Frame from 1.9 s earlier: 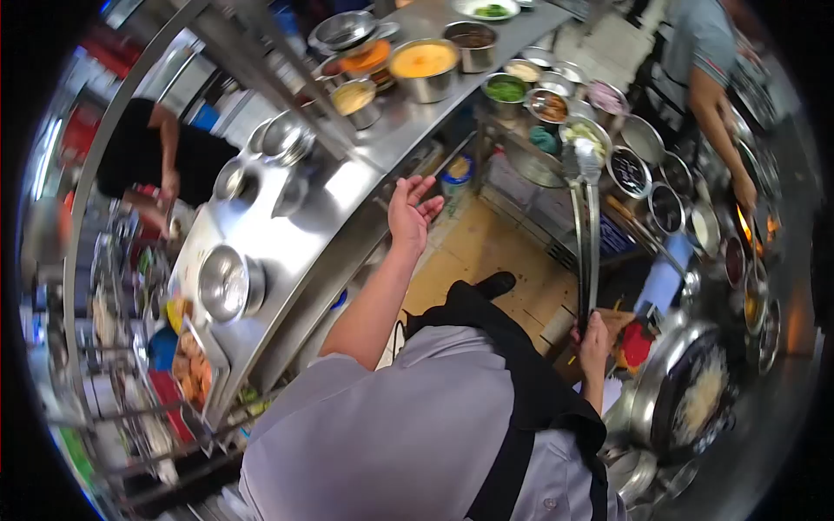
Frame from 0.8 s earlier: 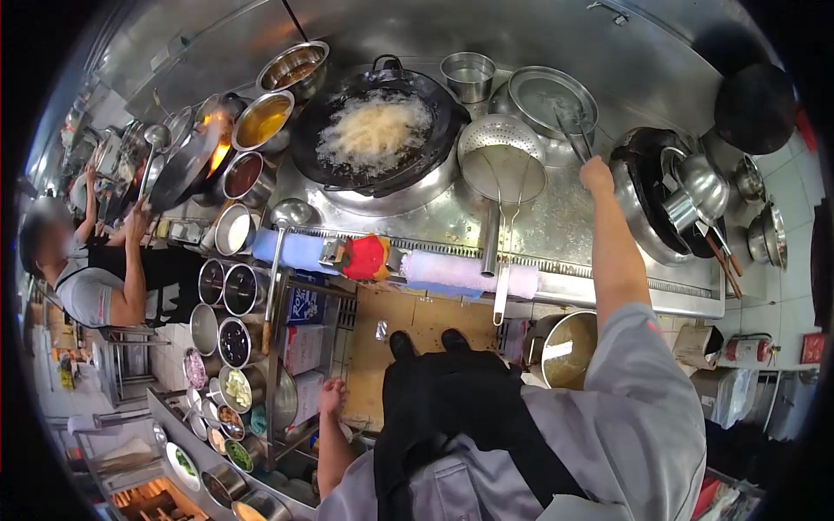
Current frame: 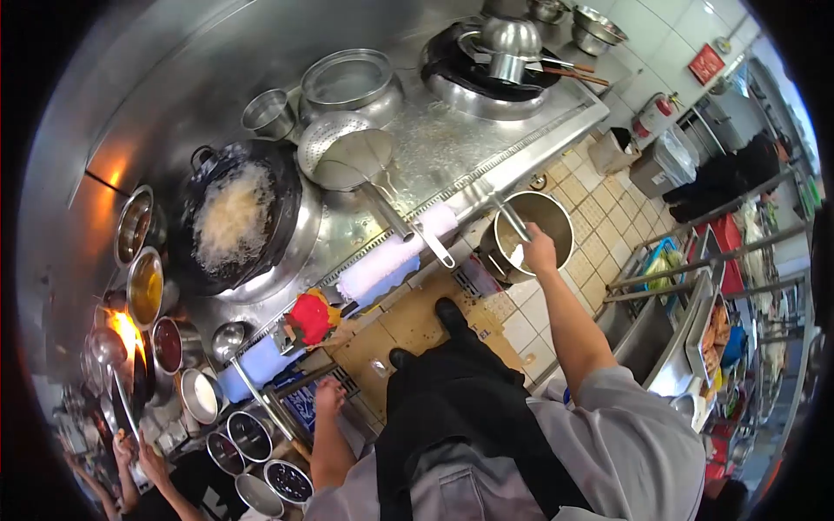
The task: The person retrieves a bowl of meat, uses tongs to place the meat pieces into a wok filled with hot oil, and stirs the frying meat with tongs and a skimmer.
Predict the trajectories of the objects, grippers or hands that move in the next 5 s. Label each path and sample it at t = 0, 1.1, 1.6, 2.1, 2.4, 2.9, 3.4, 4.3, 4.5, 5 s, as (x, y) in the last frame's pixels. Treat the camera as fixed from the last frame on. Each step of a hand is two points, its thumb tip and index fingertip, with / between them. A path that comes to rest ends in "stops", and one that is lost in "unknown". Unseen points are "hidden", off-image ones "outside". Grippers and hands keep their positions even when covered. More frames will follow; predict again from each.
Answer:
long metal tongs: (506, 211) (400, 110) (382, 89) (416, 91) (473, 142) (485, 187) (486, 178) (482, 189) (488, 195) (520, 295)
left hand: (334, 380)/(333, 377) (376, 427)/(379, 428) (429, 440)/(437, 437) (377, 428)/(380, 429) (363, 417)/(366, 416) (356, 412)/(356, 411) (382, 414)/(382, 412) (395, 425)/(394, 421) (392, 426)/(391, 423) (353, 394)/(354, 392)
right hand: (522, 242)/(527, 227) (437, 134)/(439, 116) (404, 88)/(411, 91) (455, 109)/(453, 102) (516, 187)/(512, 169) (525, 236)/(518, 213) (527, 218)/(521, 200) (505, 237)/(503, 211) (511, 244)/(519, 213) (555, 336)/(559, 309)

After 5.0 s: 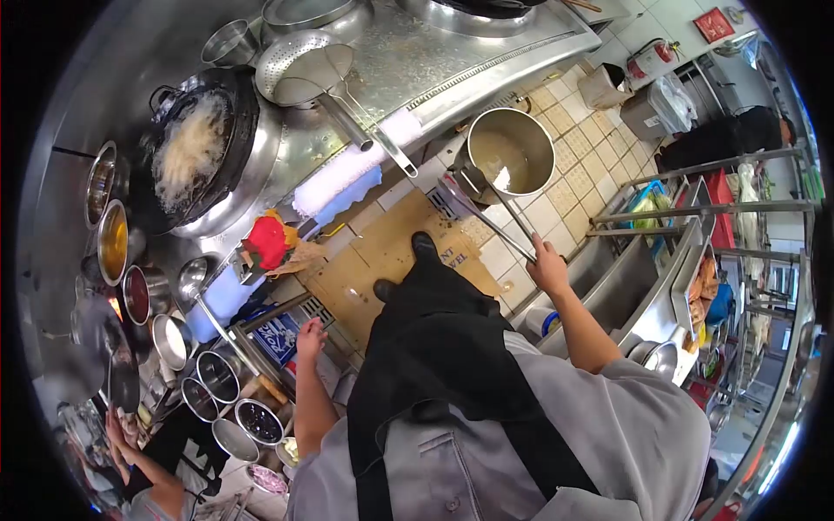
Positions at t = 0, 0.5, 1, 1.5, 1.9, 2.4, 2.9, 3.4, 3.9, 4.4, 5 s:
long metal tongs: (495, 215) (460, 170) (455, 175) stops
left hand: (317, 321)/(318, 319) (314, 370)/(316, 369) (338, 365)/(341, 370) (305, 315)/(298, 305) (321, 370)/(321, 370) (311, 308)/(308, 309) stops
right hand: (531, 259)/(535, 229) (480, 163)/(481, 164) (422, 252)/(432, 250) (370, 231)/(366, 227) (350, 210)/(352, 212) (337, 223)/(344, 222) (337, 223)/(343, 225) (334, 223)/(340, 225) stops

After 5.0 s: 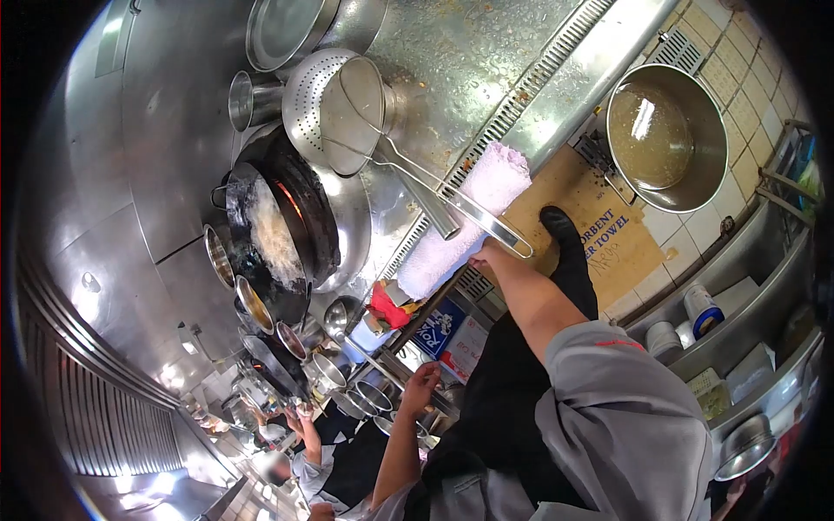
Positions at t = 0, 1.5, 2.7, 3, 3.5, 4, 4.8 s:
wire mesh skimmer: (353, 117) (241, 181) (247, 221) (243, 222) (224, 228) (229, 268) outside
left hand: (438, 371)/(438, 365) (478, 381)/(479, 376) (477, 391)/(478, 387) (474, 389)/(476, 384) (478, 394)/(482, 389) (481, 385)/(484, 382) (492, 384)/(494, 382)
right hand: (463, 249)/(469, 254) (287, 253)/(288, 256) (313, 305)/(305, 291) (304, 305)/(298, 287) (306, 325)/(295, 299) (293, 337)/(284, 326) (400, 110)/(394, 51)

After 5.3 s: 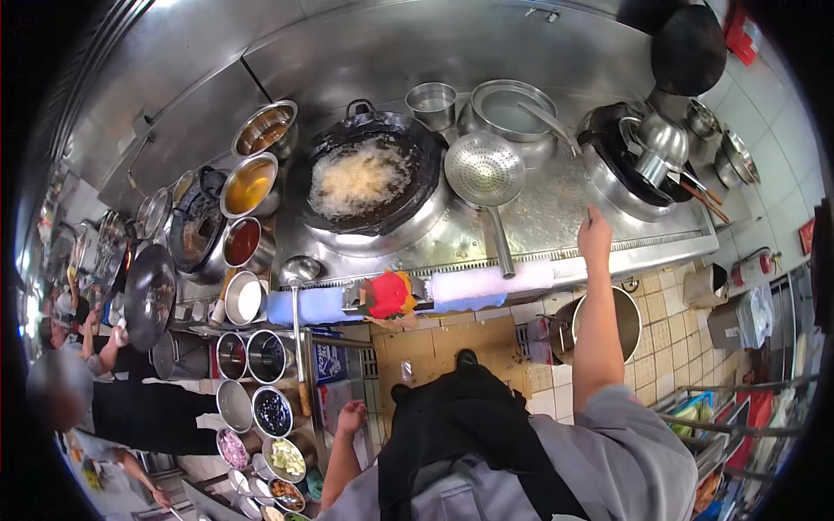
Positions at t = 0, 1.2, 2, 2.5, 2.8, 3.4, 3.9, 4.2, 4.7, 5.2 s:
wire mesh skimmer: (547, 124) (490, 186) stops
left hand: (362, 404)/(363, 402) (376, 465)/(374, 462) (385, 479)/(379, 479) (385, 484)/(385, 482) (373, 486)/(373, 485) (382, 484)/(380, 485) (388, 479)/(389, 478) (385, 485)/(387, 485) stops
right hand: (587, 221)/(589, 206) (499, 449)/(502, 452) (500, 455)/(499, 462) (506, 466)/(509, 468) (481, 446)/(488, 452) (498, 466)/(500, 472) (494, 461)/(496, 466) stops

